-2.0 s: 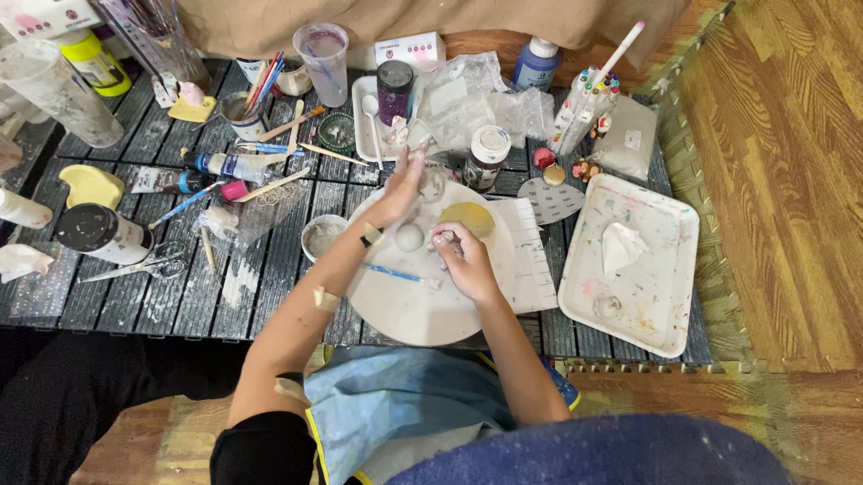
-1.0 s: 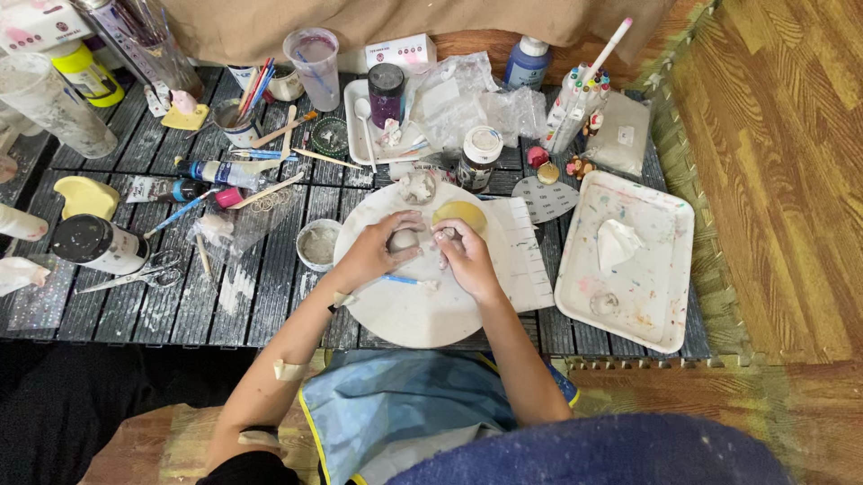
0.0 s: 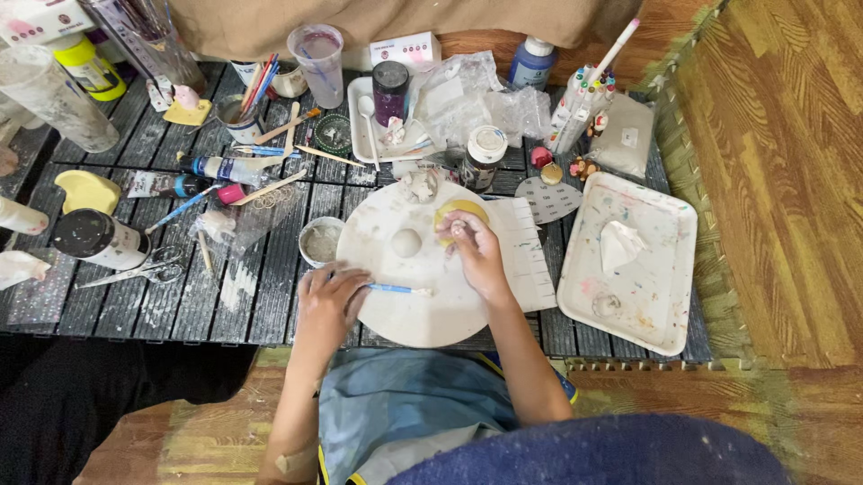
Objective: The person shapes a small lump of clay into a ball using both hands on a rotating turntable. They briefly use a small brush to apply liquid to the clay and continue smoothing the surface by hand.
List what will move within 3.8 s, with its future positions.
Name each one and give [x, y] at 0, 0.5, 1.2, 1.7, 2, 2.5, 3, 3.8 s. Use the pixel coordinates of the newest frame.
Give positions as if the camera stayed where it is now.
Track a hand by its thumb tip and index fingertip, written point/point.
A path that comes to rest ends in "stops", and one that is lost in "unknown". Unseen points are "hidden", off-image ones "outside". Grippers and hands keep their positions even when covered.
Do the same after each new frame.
small grey clay piece: [457, 229] [467, 226] hidden hidden hidden [419, 261] stops
small blue paintbrush: [396, 288] [347, 231] [354, 235] stops
left hand: [368, 292]/[366, 279] [346, 242]/[336, 233] [414, 312]/[407, 255] [439, 321]/[429, 260] [435, 289]/[434, 262] [420, 270]/[397, 234] [431, 277]/[424, 256] [422, 274]/[419, 253]
right hand: [454, 228]/[448, 217] [467, 221]/[461, 210] [429, 276]/[420, 205] [474, 280]/[476, 198] [485, 238]/[490, 207] [420, 262]/[421, 249] [432, 266]/[439, 238] [427, 271]/[425, 257]

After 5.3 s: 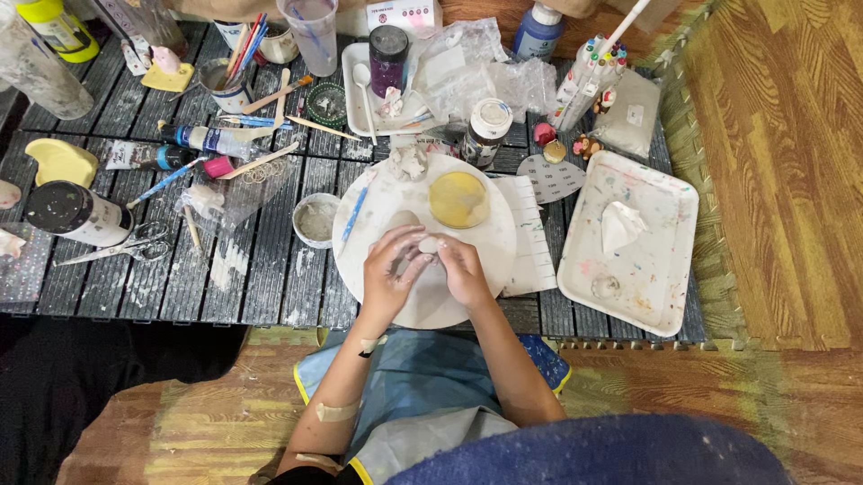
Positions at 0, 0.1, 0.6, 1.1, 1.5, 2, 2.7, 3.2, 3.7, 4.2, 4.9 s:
left hand: [429, 259]/[421, 237] [422, 253]/[410, 233] [424, 257]/[407, 227] [422, 258]/[400, 231] [423, 258]/[406, 236] [428, 258]/[407, 228] [428, 261]/[407, 226] [425, 267]/[419, 236] [424, 262]/[399, 227] [420, 266]/[419, 238] [433, 265]/[427, 241]
right hand: [440, 244]/[423, 241] [434, 248]/[425, 248] [428, 254]/[425, 247] [428, 252]/[431, 251] [428, 251]/[431, 249] [425, 253]/[427, 245] [431, 254]/[433, 248] [421, 261]/[432, 232] [423, 261]/[426, 226] [422, 261]/[426, 234] [433, 255]/[447, 219]

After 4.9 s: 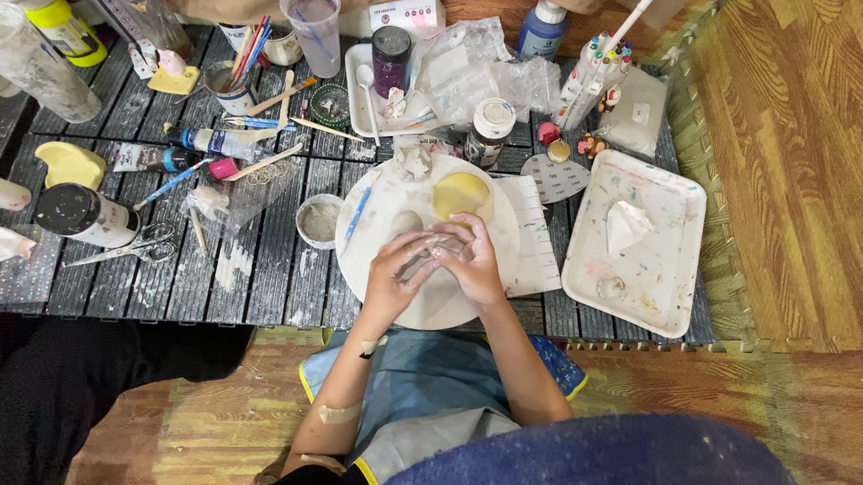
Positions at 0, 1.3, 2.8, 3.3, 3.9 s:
left hand: [437, 265]/[431, 241] [420, 259]/[416, 239] [421, 253]/[407, 223] [427, 259]/[418, 239] [423, 256]/[421, 237]
right hand: [437, 254]/[452, 218] [429, 260]/[426, 238] [433, 253]/[435, 245] [436, 253]/[433, 238] [437, 250]/[432, 236]

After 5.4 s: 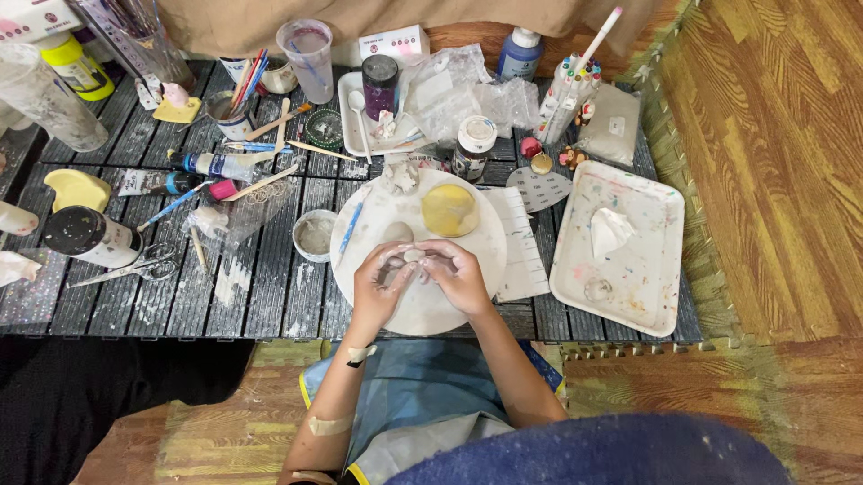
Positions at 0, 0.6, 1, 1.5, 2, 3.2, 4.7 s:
small grey clay piece: [413, 256] [417, 258] [428, 256] [433, 199] [423, 197] [397, 212] [396, 212]
left hand: [414, 268]/[409, 246] [414, 269]/[410, 248] [419, 277]/[406, 243] [404, 247]/[391, 212] [408, 232]/[386, 204] [395, 224]/[387, 206] [398, 228]/[383, 204]
right hand: [424, 263]/[418, 246] [423, 263]/[421, 250] [430, 256]/[433, 241] [433, 197]/[430, 188] [420, 192]/[418, 179] [405, 215]/[401, 202] [408, 213]/[405, 206]

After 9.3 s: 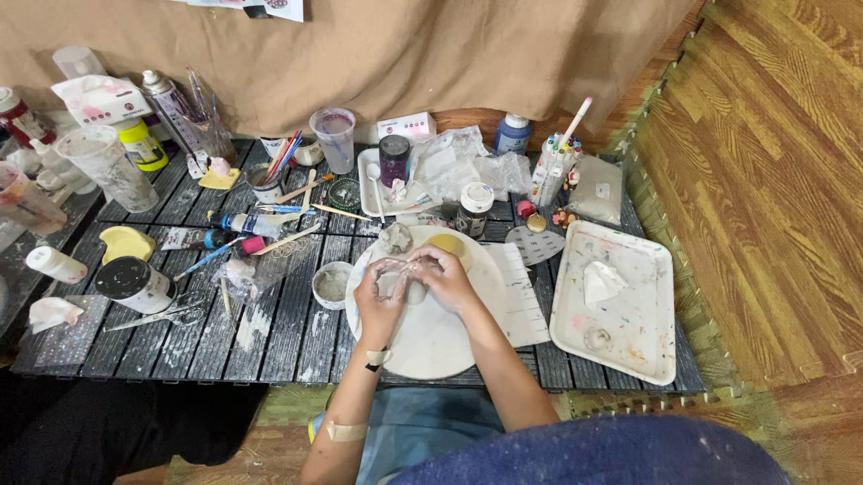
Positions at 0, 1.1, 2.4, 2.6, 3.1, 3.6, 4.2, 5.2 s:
small grey clay piece: [407, 267] [409, 259] [407, 267] [409, 263] [412, 263] [420, 263] [433, 284] [433, 285]
left hand: [405, 276]/[393, 261] [413, 279]/[403, 259] [410, 277]/[401, 260] [411, 275]/[404, 261] [417, 281]/[405, 262] [420, 287]/[413, 267] [432, 301]/[430, 285] [434, 300]/[432, 280]
right hand: [413, 269]/[411, 259] [419, 265]/[414, 253] [417, 268]/[411, 255] [417, 268]/[414, 254] [415, 275]/[414, 254] [419, 271]/[421, 260] [431, 291]/[433, 278] [438, 284]/[438, 284]

